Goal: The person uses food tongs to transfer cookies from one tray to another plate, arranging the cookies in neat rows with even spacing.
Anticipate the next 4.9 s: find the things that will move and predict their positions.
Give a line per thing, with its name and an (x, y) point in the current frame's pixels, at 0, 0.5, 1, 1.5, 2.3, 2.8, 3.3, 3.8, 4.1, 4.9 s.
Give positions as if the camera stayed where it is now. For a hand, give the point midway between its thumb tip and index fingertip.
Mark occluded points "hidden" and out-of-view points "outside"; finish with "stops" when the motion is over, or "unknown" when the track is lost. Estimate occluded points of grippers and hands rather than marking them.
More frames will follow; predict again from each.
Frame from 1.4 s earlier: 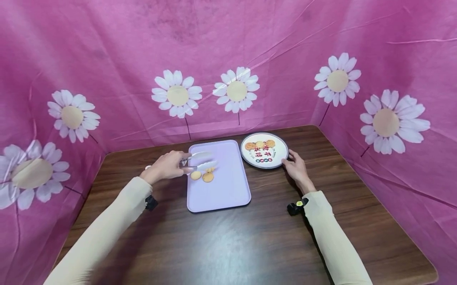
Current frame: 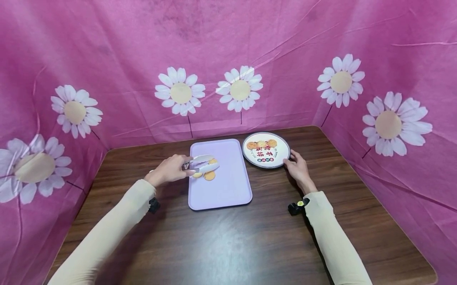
white food tongs: (196, 165) (196, 165) (199, 164) (209, 158) (230, 151) (243, 150) (257, 152) (262, 153) stops
round golden cookie: (212, 162) (212, 161) (215, 159) (226, 154) (247, 148) (261, 145) (270, 150) (275, 150) stops
left hand: (197, 167) (196, 166) (200, 164) (211, 159) (231, 152) (244, 152) (258, 152) (264, 152) (266, 155) (267, 154)

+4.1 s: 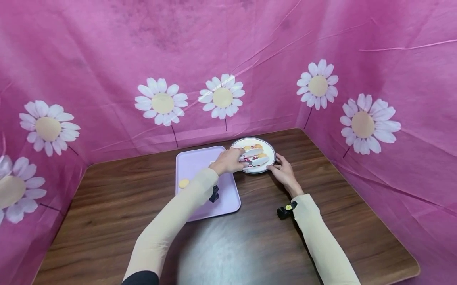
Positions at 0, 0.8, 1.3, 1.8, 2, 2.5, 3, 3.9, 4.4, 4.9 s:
white food tongs: (248, 158) (250, 157) (249, 157) (232, 156) (222, 158) (206, 167) (192, 176) (179, 188) stops
left hand: (252, 159) (253, 159) (251, 157) (233, 156) (223, 159) (208, 167) (193, 178) (178, 189) (177, 192) (177, 193)

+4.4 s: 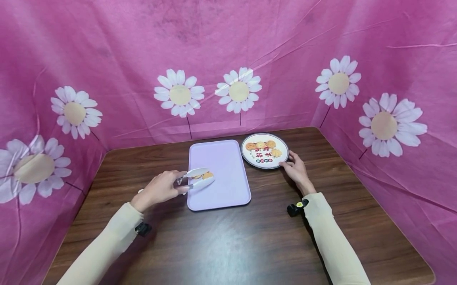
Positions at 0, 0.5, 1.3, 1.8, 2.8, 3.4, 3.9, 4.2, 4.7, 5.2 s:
white food tongs: (191, 180) (191, 181) (193, 181) (197, 178) (208, 166) (224, 158) (237, 155) (244, 153) (250, 153) (253, 153)
round orange-brown cookie: (208, 175) (209, 176) (210, 175) (213, 173) (226, 162) (240, 153) (251, 151) (257, 151) (262, 151) (265, 152)
left hand: (190, 182) (190, 183) (193, 183) (195, 181) (209, 168) (225, 159) (238, 157) (243, 158) (250, 153) (254, 154)

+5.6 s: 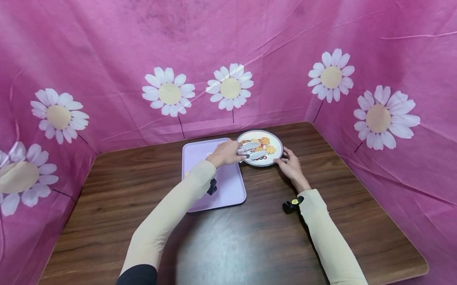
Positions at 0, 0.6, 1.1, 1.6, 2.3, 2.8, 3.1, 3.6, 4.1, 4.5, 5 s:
white food tongs: (248, 151) (245, 150) (233, 147) (208, 155) (180, 170) (171, 176) (171, 177) (173, 177) stops
left hand: (248, 154) (245, 150) (233, 150) (210, 156) (181, 174) (173, 182) (171, 185) (174, 184) (171, 187) (174, 185) (177, 180)

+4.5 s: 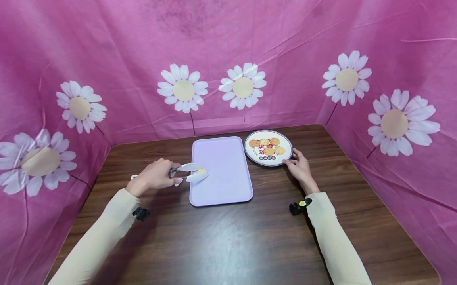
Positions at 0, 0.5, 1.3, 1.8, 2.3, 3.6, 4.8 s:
white food tongs: (184, 173) (186, 172) (199, 165) (212, 159) (222, 153) (245, 151) (245, 150)
round pale yellow cookie: (201, 171) (204, 170) (216, 163) (229, 156) (238, 150) (257, 151) (257, 151)
left hand: (184, 179) (187, 174) (199, 166) (212, 160) (223, 155) (243, 156) (243, 155)

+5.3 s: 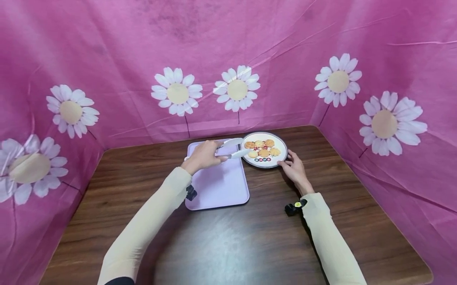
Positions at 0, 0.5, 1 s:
white food tongs: (229, 150) (202, 151) (171, 158)
left hand: (230, 152) (204, 152) (172, 157)

